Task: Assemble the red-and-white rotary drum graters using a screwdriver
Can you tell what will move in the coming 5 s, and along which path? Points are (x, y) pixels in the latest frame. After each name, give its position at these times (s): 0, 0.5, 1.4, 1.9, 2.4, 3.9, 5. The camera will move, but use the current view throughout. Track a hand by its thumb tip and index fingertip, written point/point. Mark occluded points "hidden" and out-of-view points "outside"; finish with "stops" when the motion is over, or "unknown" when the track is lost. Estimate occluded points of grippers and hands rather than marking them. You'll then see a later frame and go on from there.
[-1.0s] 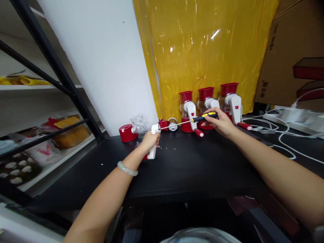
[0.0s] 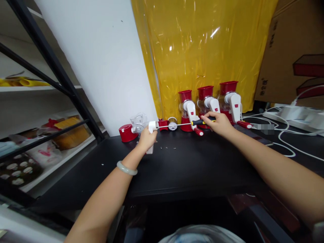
white crank handle with red grip: (151, 132) (148, 127) (151, 129) (151, 128) (148, 128) (145, 135) (144, 134)
black and yellow screwdriver: (191, 123) (191, 125) (191, 126) (192, 127) (193, 130) (195, 131) (195, 129)
left hand: (156, 134)/(156, 131) (152, 131)/(151, 125) (156, 134)/(155, 130) (154, 132)/(155, 128) (151, 132)/(151, 126) (156, 129)/(150, 129) (155, 131)/(148, 129)
right hand: (200, 117)/(204, 122) (201, 115)/(204, 126) (199, 118)/(202, 128) (197, 121)/(203, 129) (195, 123)/(199, 135) (199, 123)/(207, 132) (203, 121)/(209, 129)

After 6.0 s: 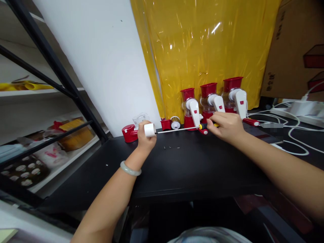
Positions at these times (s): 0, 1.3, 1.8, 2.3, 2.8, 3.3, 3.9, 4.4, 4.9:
white crank handle with red grip: (148, 131) (154, 130) (167, 137) (163, 133) stops
black and yellow screwdriver: (199, 127) (205, 128) (208, 131) (206, 124) (207, 123) (206, 123) (207, 123) (204, 125) (203, 126)
left hand: (154, 131)/(149, 125) (158, 130)/(156, 126) (168, 143)/(169, 141) (174, 142)/(170, 132) (171, 136)/(167, 131) (171, 136)/(167, 130) (170, 136)/(167, 131) stops
right hand: (207, 120)/(212, 126) (204, 121)/(213, 132) (210, 122)/(218, 124) (212, 115)/(216, 120) (213, 113)/(218, 119) (212, 115)/(217, 119) (212, 115)/(217, 119) (209, 117)/(215, 120) (208, 118)/(214, 121)

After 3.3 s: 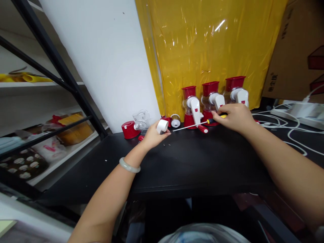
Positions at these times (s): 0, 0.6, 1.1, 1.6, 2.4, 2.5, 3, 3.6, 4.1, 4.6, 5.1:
white crank handle with red grip: (161, 128) (162, 129) (162, 130) (162, 129) (154, 123) (154, 123) (154, 123) (155, 123) (155, 124) (156, 130) (156, 131)
black and yellow screwdriver: (207, 122) (207, 121) (204, 124) (203, 124) (204, 117) (203, 117) (203, 117) (203, 117) (200, 118) (199, 115) (199, 115)
left hand: (171, 133)/(167, 127) (170, 134)/(167, 128) (169, 135)/(167, 130) (169, 136)/(167, 129) (165, 122)/(162, 123) (164, 122)/(162, 123) (166, 121)/(161, 122) (165, 122)/(159, 120) (165, 123)/(159, 121) (164, 126)/(161, 127) (163, 126)/(160, 126)
right hand: (213, 113)/(217, 118) (212, 113)/(217, 118) (210, 115)/(216, 119) (208, 116)/(214, 120) (214, 111)/(216, 117) (214, 110)/(216, 117) (214, 111)/(216, 117) (213, 111)/(216, 117) (212, 110)/(213, 109) (213, 106)/(215, 110) (211, 111)/(212, 111)

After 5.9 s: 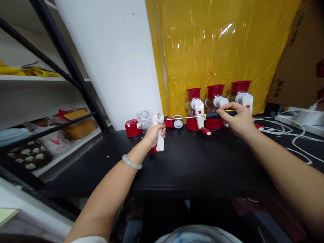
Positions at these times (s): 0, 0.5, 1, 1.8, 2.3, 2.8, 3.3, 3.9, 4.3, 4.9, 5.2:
white crank handle with red grip: (159, 131) (159, 131) (158, 130) (156, 129) (155, 129) (156, 129) (156, 129) (156, 129) (156, 129) (154, 129) (153, 128)
black and yellow screwdriver: (204, 115) (204, 116) (204, 116) (204, 117) (201, 118) (201, 118) (201, 118) (201, 118) (197, 120) (193, 122) (193, 123)
left hand: (166, 126)/(163, 125) (166, 128)/(163, 127) (164, 124)/(163, 123) (163, 121)/(160, 116) (162, 119)/(159, 117) (162, 118)/(159, 118) (162, 119)/(158, 118) (161, 120)/(158, 118) (160, 119)/(155, 118) (158, 118)/(153, 117) (157, 116)/(153, 116)
right hand: (217, 112)/(219, 112) (217, 112)/(219, 112) (218, 112)/(220, 112) (217, 112)/(220, 113) (215, 114)/(217, 115) (215, 114)/(217, 115) (215, 115)/(216, 115) (216, 115)/(217, 115) (212, 121)/(212, 119) (204, 129)/(202, 122) (203, 130)/(201, 122)

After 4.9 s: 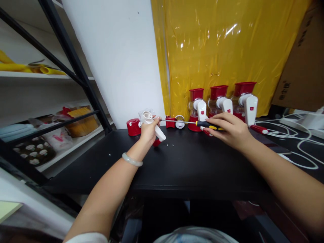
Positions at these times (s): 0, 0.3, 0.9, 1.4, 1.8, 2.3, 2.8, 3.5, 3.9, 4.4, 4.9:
white crank handle with red grip: (156, 128) (155, 128) (152, 123) (155, 123) (155, 123) (155, 123) (155, 123) (155, 126) stops
black and yellow screwdriver: (196, 123) (196, 123) (204, 118) (202, 120) (202, 121) (202, 120) (200, 119) stops
left hand: (160, 118)/(155, 116) (159, 115)/(155, 116) (160, 115)/(157, 115) (163, 119)/(162, 116) (163, 119)/(162, 117) (164, 120)/(163, 117) (164, 120)/(162, 118) (163, 121)/(161, 122) stops
right hand: (206, 130)/(204, 123) (206, 130)/(204, 123) (214, 123)/(213, 117) (212, 124)/(212, 120) (211, 125)/(211, 120) (211, 125)/(211, 121) (212, 120)/(213, 114) (218, 113)/(216, 111) (218, 114)/(219, 109) (216, 114)/(217, 111) (218, 116)/(220, 108)

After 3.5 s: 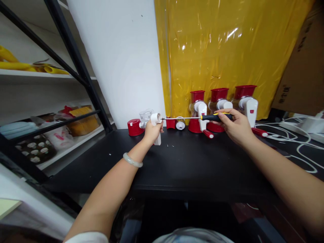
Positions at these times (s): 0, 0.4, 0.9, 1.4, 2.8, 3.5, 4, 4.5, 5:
right hand: (219, 115)/(217, 113) (219, 116)/(220, 111) (217, 116)/(218, 113) (218, 118)/(221, 110) (223, 115)/(223, 111) (223, 119)/(223, 110) (221, 113)/(219, 112) (224, 119)/(222, 111) (223, 111)/(220, 112)

